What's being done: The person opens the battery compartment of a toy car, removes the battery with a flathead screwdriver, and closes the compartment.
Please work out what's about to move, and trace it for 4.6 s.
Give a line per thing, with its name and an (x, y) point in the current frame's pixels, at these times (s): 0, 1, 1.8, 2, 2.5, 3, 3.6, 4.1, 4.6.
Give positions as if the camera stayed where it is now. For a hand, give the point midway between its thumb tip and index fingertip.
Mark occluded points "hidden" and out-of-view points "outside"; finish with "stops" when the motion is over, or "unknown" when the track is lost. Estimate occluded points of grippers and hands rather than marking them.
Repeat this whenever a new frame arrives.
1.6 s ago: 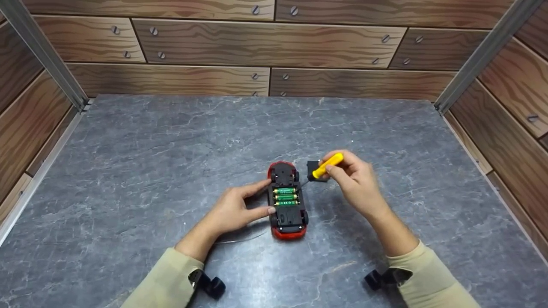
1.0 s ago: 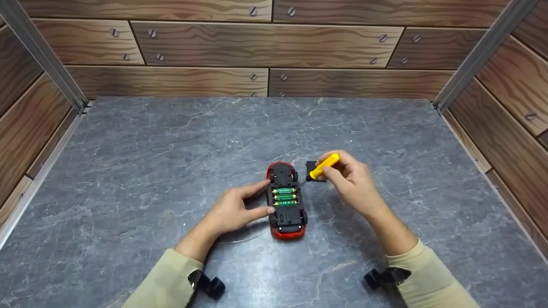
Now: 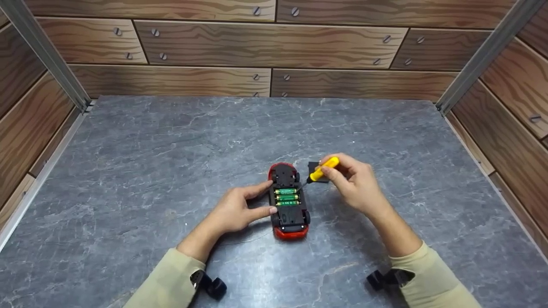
yellow-handled screwdriver: (321, 171) (330, 172) (331, 172) (331, 172) (334, 170) (327, 177) stops
right hand: (327, 171) (341, 171) (342, 170) (343, 170) (345, 169) (336, 175) stops

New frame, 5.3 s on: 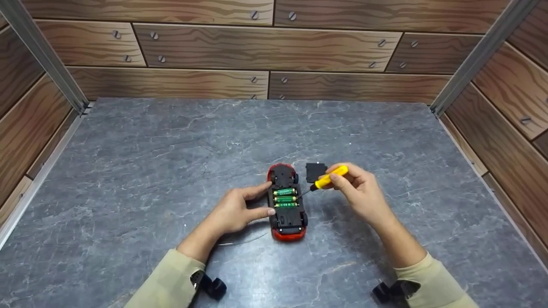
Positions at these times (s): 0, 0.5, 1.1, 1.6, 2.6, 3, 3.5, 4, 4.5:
yellow-handled screwdriver: (325, 181) (327, 180) (330, 178) (330, 178) (330, 178) (332, 176) (335, 175) (326, 183) (324, 185)
right hand: (334, 179) (338, 178) (340, 176) (340, 175) (341, 175) (342, 174) (346, 172) (337, 180) (333, 182)

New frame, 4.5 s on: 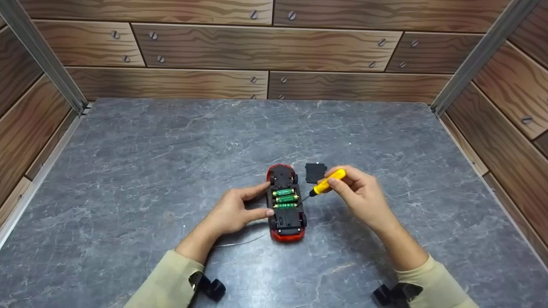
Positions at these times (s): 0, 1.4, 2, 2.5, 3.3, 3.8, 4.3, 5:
yellow-handled screwdriver: (324, 186) (320, 188) (323, 186) (325, 184) (326, 184) (327, 184) (328, 183) (340, 172)
right hand: (333, 183) (327, 187) (332, 184) (335, 182) (338, 180) (338, 180) (338, 179) (353, 168)

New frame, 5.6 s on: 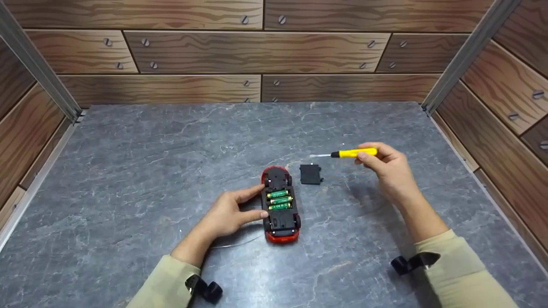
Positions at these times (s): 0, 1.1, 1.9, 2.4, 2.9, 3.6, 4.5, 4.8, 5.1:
right hand: (363, 156) (361, 162) (359, 165) (359, 164) (364, 156) (313, 179) (304, 193) (308, 200) (309, 210)

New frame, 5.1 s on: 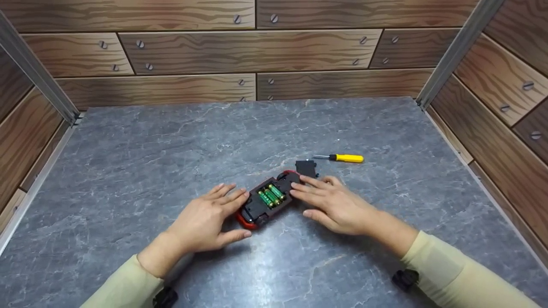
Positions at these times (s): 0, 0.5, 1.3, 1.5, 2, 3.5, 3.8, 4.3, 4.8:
left hand: (258, 215) (260, 205) (257, 202) stops
right hand: (305, 204) (305, 215) (304, 212) (301, 206) (289, 196) (283, 199) (282, 199) (282, 202) (282, 203)

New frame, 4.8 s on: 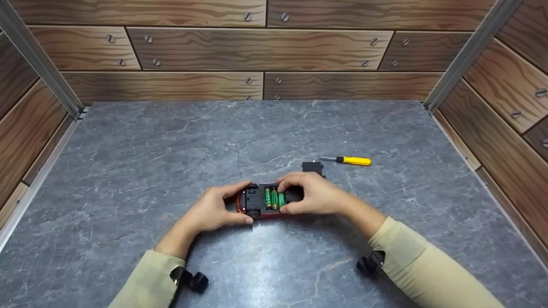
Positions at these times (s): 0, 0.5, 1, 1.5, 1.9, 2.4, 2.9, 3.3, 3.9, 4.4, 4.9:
green battery: (282, 199) (303, 182) (331, 179) (334, 182) (334, 182) (333, 183) (332, 182) (331, 183) (331, 183) (331, 183) hidden
right hand: (288, 205) (309, 188) (337, 184) (339, 186) (339, 187) (338, 187) (338, 187) (338, 186) (341, 181) (329, 178) (294, 198)

